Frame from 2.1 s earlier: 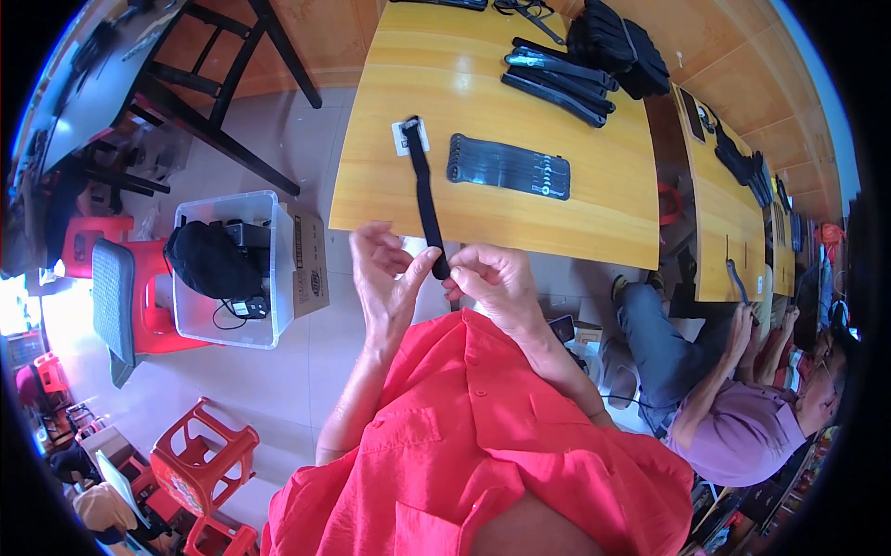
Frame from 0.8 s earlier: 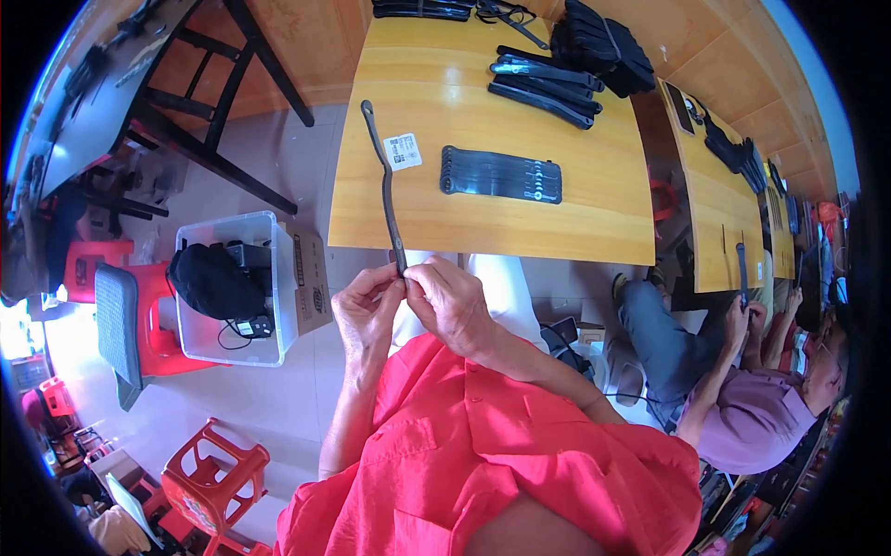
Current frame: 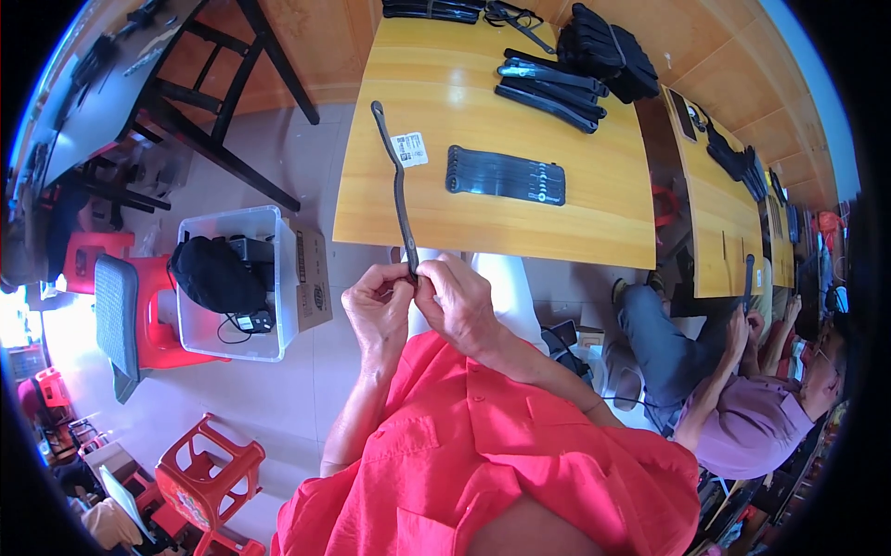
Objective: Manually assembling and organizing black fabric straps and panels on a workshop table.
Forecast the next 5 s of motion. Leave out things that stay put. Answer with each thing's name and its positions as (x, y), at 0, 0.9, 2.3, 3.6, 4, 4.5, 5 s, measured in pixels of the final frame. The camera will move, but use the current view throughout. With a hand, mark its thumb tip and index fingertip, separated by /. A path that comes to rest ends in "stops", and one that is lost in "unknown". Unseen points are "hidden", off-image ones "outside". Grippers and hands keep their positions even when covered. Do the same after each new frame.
black hook-and-loop strap with white logo: (400, 192) (431, 209) (370, 202) (457, 250) (512, 228) (620, 259) (579, 284)
black hook-and-loop strap with white logo: (400, 192) (431, 209) (372, 201) (451, 248) (443, 235) (283, 191) (415, 81)
left hand: (405, 277)/(409, 270) (424, 271)/(417, 274) (291, 217)/(297, 238) (427, 250)/(426, 280) (320, 229)/(314, 261) (251, 192)/(262, 206) (395, 105)/(407, 111)
right hand: (426, 274)/(426, 272) (441, 271)/(436, 274) (444, 216)/(456, 175) (474, 241)/(476, 257) (575, 206)/(569, 239) (645, 244)/(645, 271) (631, 279)/(624, 275)

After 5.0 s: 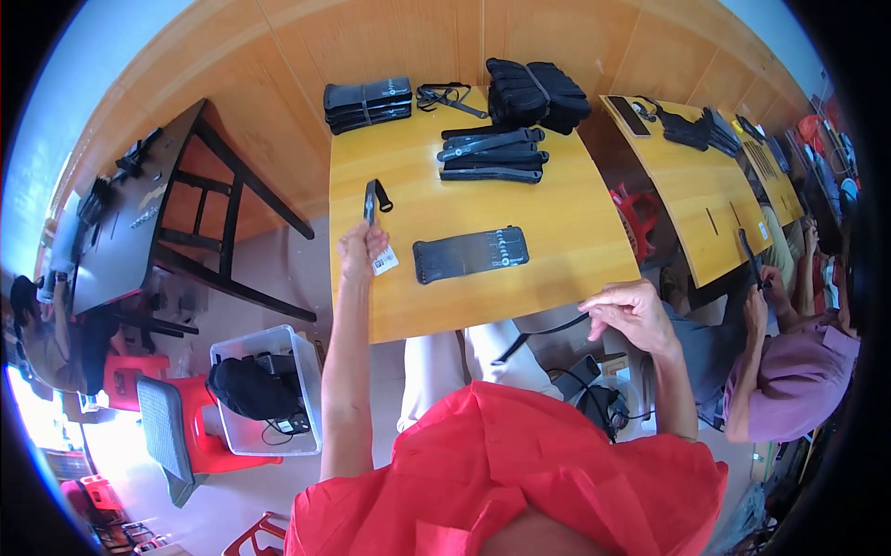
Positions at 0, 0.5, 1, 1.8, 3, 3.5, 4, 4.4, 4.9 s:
black hook-and-loop strap with white logo: (546, 331) (567, 315) (526, 292) (484, 291) (476, 274) stops
left hand: (363, 216)/(375, 218) (368, 233)/(376, 247) (507, 290)/(514, 287) (431, 297)/(430, 301) (420, 280)/(418, 280) stops
right hand: (595, 310)/(586, 309) (581, 312)/(572, 310) (536, 298)/(522, 283) (540, 285)/(540, 284) (531, 265)/(532, 265) stops

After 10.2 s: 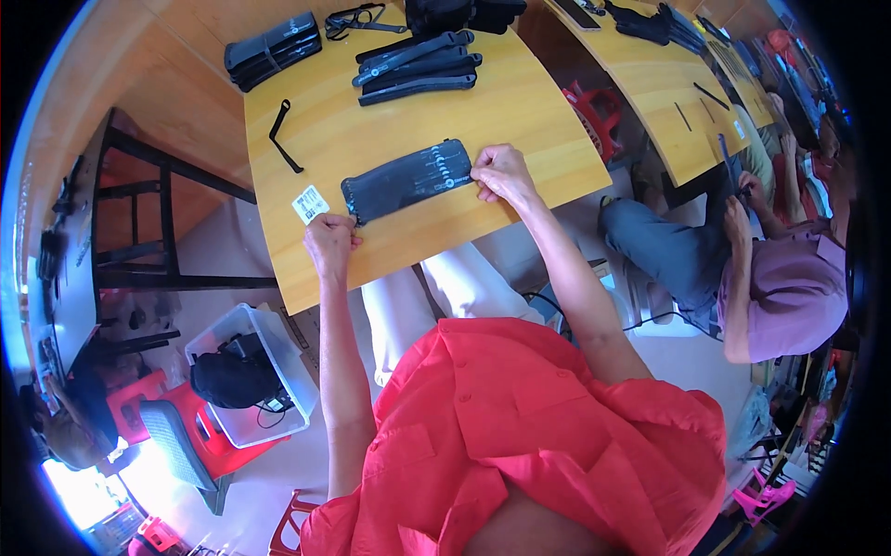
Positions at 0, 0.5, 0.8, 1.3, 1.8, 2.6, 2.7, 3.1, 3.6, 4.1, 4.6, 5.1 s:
black hook-and-loop strap with white logo: (414, 200) (395, 200) stops
black hook-and-loop strap with white logo: (273, 138) (273, 138) (273, 138) (273, 138) (273, 138) (283, 135) (282, 134) (280, 133) (274, 175) (268, 192) (285, 201) (272, 227)
left hand: (347, 217)/(347, 223) (363, 234)/(327, 214) (416, 240)/(369, 199) (419, 233)/(365, 190) unknown
right hand: (475, 172)/(477, 173) (459, 188)/(462, 170) (412, 234)/(419, 183) (404, 200)/(415, 154) (397, 180)/(402, 141) (387, 165)/(394, 134) (370, 164)/(375, 132) (357, 175)/(360, 141) (422, 116)/(416, 107) (337, 172)/(342, 136) (339, 169)/(347, 137) (386, 164)/(390, 162)

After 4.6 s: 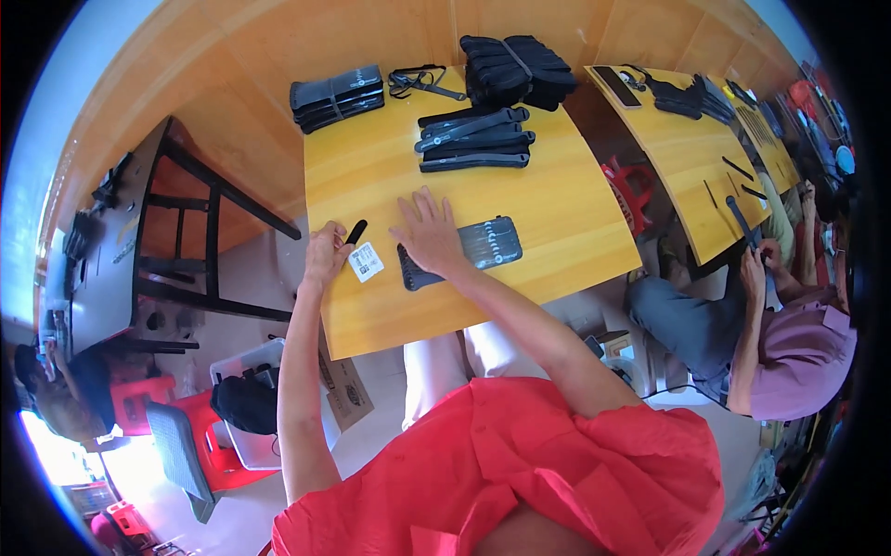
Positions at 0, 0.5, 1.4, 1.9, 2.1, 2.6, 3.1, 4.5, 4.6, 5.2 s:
black hook-and-loop strap with white logo: (338, 247) (323, 271) (448, 342) (468, 327) (467, 315) (473, 292) (465, 278) stops
left hand: (346, 248)/(344, 237) (341, 260)/(340, 252) (437, 344)/(439, 335) (426, 337)/(432, 344) (420, 321)/(420, 329) (411, 304)/(417, 305) (410, 290)/(411, 290) (404, 286)/(405, 289) stops
right hand: (396, 228)/(406, 198) (444, 232)/(446, 230) (465, 334)/(461, 323) (513, 310)/(513, 313) (517, 298)/(518, 299) (530, 269)/(526, 272) (522, 261)/(524, 262) stops

